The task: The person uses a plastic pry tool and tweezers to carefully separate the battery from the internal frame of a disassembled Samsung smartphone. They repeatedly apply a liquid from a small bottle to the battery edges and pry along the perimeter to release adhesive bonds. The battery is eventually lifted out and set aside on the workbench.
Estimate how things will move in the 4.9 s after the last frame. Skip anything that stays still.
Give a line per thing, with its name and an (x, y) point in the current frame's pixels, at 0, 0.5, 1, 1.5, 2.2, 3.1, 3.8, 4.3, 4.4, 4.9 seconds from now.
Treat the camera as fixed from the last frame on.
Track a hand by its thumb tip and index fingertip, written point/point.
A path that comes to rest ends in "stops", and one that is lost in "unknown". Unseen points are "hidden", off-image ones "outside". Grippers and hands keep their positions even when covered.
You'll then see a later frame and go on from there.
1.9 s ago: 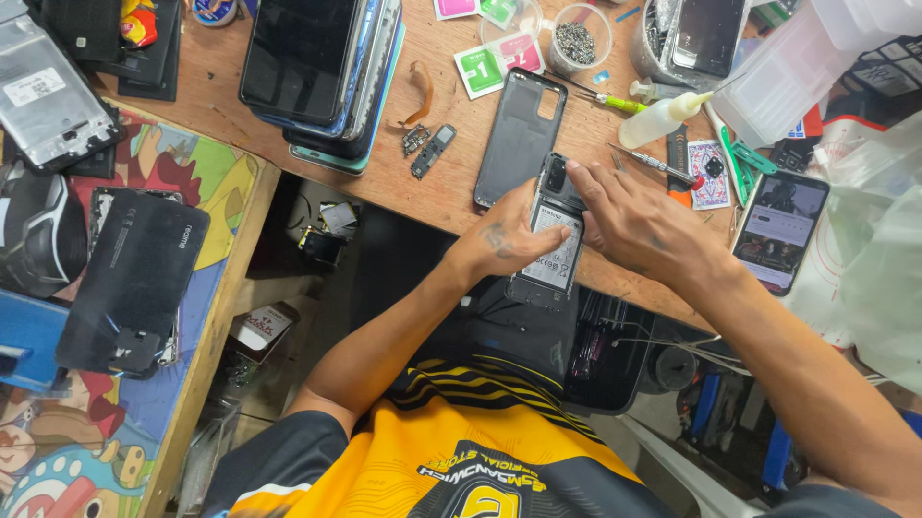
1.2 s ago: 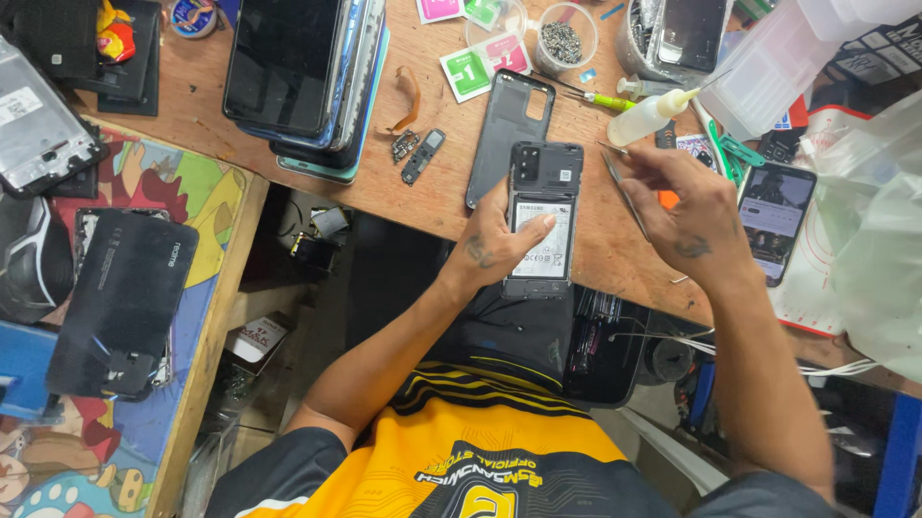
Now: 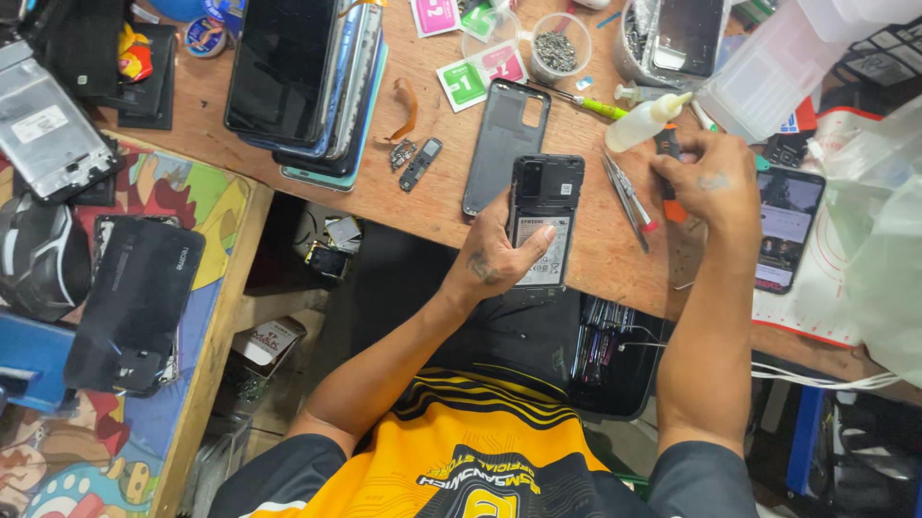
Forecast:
black and orange pry tool: (668, 170) (689, 225) (671, 215) (659, 211) (648, 187) (635, 178) (652, 159) (657, 163) (654, 160) (647, 163)
black motherboard cover with camera lenses: (549, 181) (554, 186) (547, 184) (551, 192) (550, 195) (546, 198) (553, 204) stops
left hand: (552, 229)/(554, 194) (552, 241)/(534, 190) (550, 233)/(522, 153) (551, 256)/(522, 164) (544, 259)/(519, 168) (540, 259)/(521, 171) (544, 262)/(527, 173) (543, 265)/(538, 177) stops
right hand: (659, 165)/(676, 152) (712, 212)/(705, 188) (648, 211)/(642, 194) (612, 192)/(619, 173) (596, 188)/(601, 173) (593, 188)/(600, 171) (617, 180)/(614, 170) (620, 187)/(616, 176) stops

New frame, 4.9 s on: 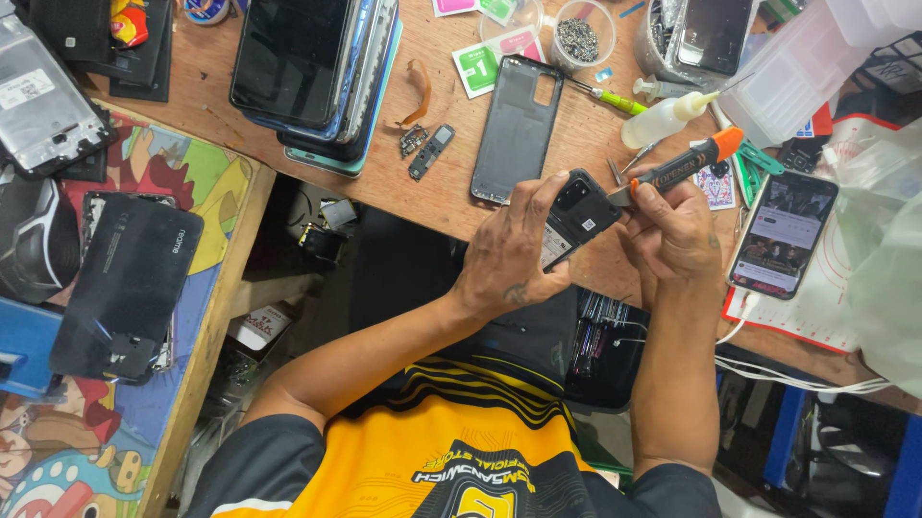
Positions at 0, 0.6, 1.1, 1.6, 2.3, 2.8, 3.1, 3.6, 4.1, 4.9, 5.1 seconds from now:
opened Samsung smartphone: (556, 232) (559, 219) (556, 214) (540, 206) (527, 203) (531, 203) (522, 197) (521, 198) (522, 192) stops
black and orange pry tool: (680, 165) (675, 164) (763, 204) (684, 214) (687, 246) (653, 257) (651, 246) (625, 235) (638, 255) (616, 224) (632, 231)
black motherboard cover with camera lenses: (583, 207) (601, 223) (600, 230) (597, 205) stops
left hand: (565, 265)/(560, 170) (563, 254)/(549, 153) (569, 248)/(539, 144) (548, 222)/(508, 143) (520, 191)/(520, 169) (526, 199)/(523, 177) (512, 185)/(524, 174) (499, 179)/(524, 166) (549, 190)/(534, 170) (574, 198)/(546, 174) (571, 192)/(543, 169)
right hand: (645, 190)/(634, 175) (631, 178)/(631, 164) (698, 212)/(706, 188) (636, 224)/(630, 205) (636, 236)/(639, 214) (593, 233)/(613, 216) (599, 231)/(615, 212) (603, 230)/(601, 217) (587, 233)/(597, 218) (601, 221)/(598, 208) (599, 224)/(597, 210)

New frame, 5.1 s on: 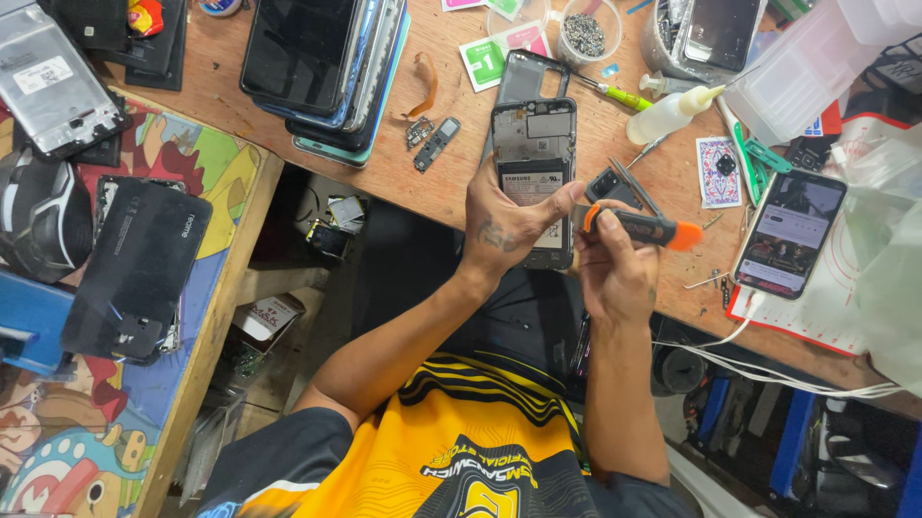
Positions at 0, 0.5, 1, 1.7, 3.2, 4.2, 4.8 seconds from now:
opened Samsung smartphone: (534, 183) (558, 182) (508, 167) (517, 178) (517, 171) (513, 171) (484, 162)
black and orange pry tool: (640, 227) (682, 225) (602, 227) (615, 240) (625, 176) (631, 182) (607, 162)
small squeeze bottle with yellow nozzle: (668, 117) (668, 117) (668, 117) (668, 117) (639, 215) (652, 228) (732, 140)
left hand: (580, 187)/(552, 164) (569, 178)/(545, 177) (503, 150)/(504, 143) (567, 187)/(521, 149) (521, 182)/(513, 180) (515, 179)/(508, 178) (485, 168)/(484, 157)
right hand: (607, 220)/(605, 206) (669, 214)/(682, 201) (603, 235)/(609, 216) (681, 157)/(714, 123) (615, 231)/(642, 177) (632, 240)/(656, 191) (691, 155)/(732, 117)

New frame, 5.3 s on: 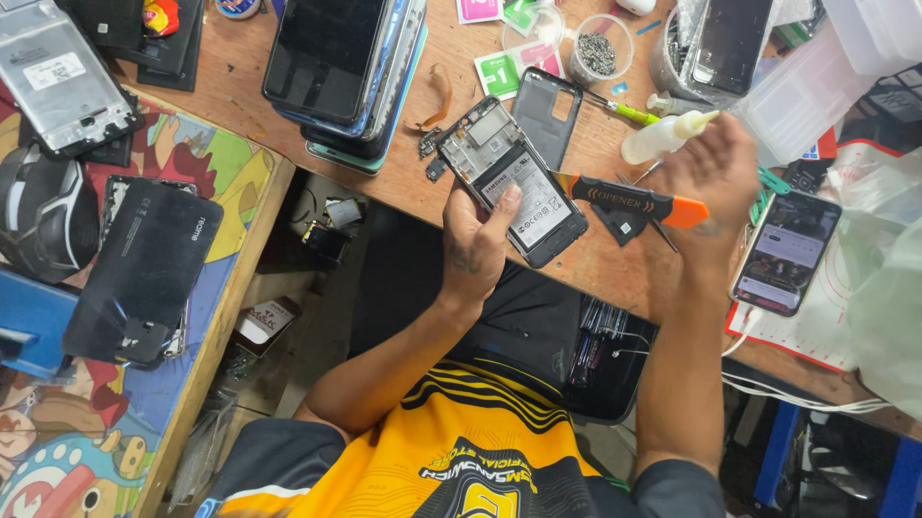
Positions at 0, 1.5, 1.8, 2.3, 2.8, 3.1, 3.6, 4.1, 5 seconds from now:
opened Samsung smartphone: (513, 183) (535, 178) (538, 181) (542, 166) (562, 172) (554, 181) (555, 192) (566, 200) (544, 196)
black and orange pry tool: (631, 200) (603, 231) (604, 233) (620, 218) (624, 194) (629, 209) (624, 223) (619, 228) (646, 212)
left hand: (515, 189)/(510, 191) (563, 174)/(555, 176) (566, 179)/(558, 176) (545, 171)/(542, 174) (568, 189)/(562, 174) (594, 221)/(557, 178) (592, 235)/(548, 177) (594, 252)/(559, 188) (582, 222)/(550, 185)
right hand: (672, 156)/(716, 119) (590, 222)/(585, 211) (592, 224)/(583, 215) (602, 213)/(620, 196) (622, 193)/(631, 180) (613, 196)/(620, 185) (606, 210)/(610, 197) (612, 220)/(602, 216) (776, 150)/(772, 136)

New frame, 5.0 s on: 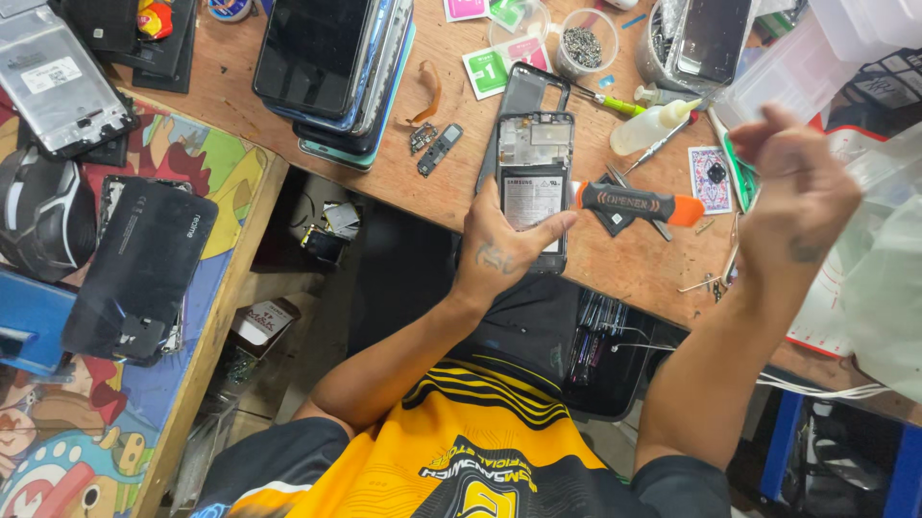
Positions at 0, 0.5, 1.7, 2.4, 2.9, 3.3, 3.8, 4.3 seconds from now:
opened Samsung smartphone: (533, 191) (517, 182) (522, 180) (523, 178) (502, 165) (510, 166) (528, 171) (550, 177)
black and orange pry tool: (634, 203) (623, 157) (632, 119) (634, 119) (592, 98) (618, 107) (648, 184) (654, 232)
small squeeze bottle with yellow nozzle: (650, 128) (664, 123) (658, 232) (669, 243) (689, 212) (658, 124) (647, 127) (647, 127)
left hand: (571, 215)/(538, 180) (501, 182)/(516, 187) (530, 207)/(525, 190) (528, 205)/(523, 189) (511, 190)/(505, 174) (517, 190)/(517, 175) (514, 181)/(528, 178) (578, 232)/(520, 146)
right hand: (758, 138)/(753, 123) (637, 147)/(659, 117) (633, 250)/(643, 199) (649, 262)/(654, 215) (689, 229)/(685, 199) (632, 132)/(669, 106) (653, 209)/(668, 179) (621, 212)/(635, 202)

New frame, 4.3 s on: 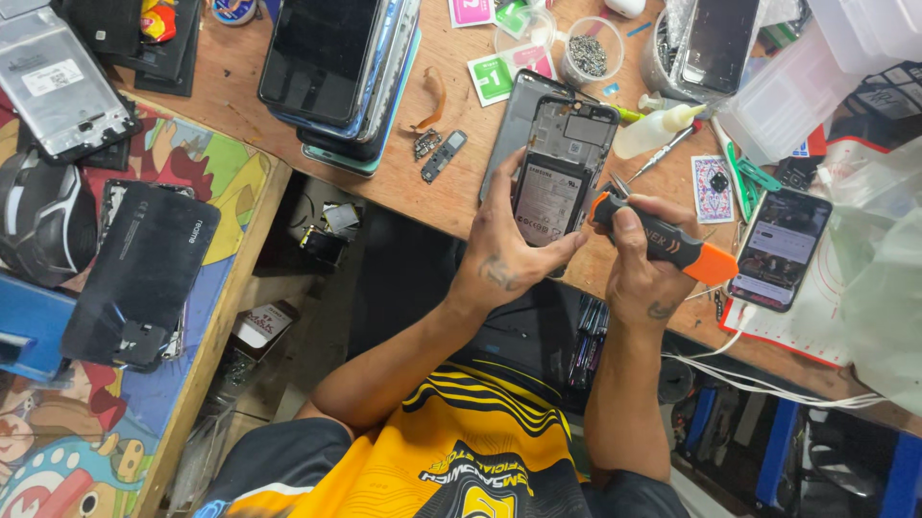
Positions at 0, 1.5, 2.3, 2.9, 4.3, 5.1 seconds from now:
opened Samsung smartphone: (558, 180) (570, 187) (536, 140) (540, 156) (544, 172) (497, 159)
black and orange pry tool: (661, 237) (656, 221) (680, 261) (647, 266) (632, 227) (630, 189)
metal tweezers: (619, 187) (619, 187) (619, 187) (619, 187) (619, 187) (666, 214)
left hand: (585, 237)/(528, 148) (591, 246)/(564, 151) (550, 178)/(515, 115) (554, 187)/(516, 137) (582, 230)/(533, 155) (540, 189)/(508, 170)
right hand: (628, 216)/(643, 206) (641, 216)/(642, 199) (658, 239)/(671, 234) (613, 238)/(629, 226) (617, 229)/(602, 212) (677, 229)/(683, 218)

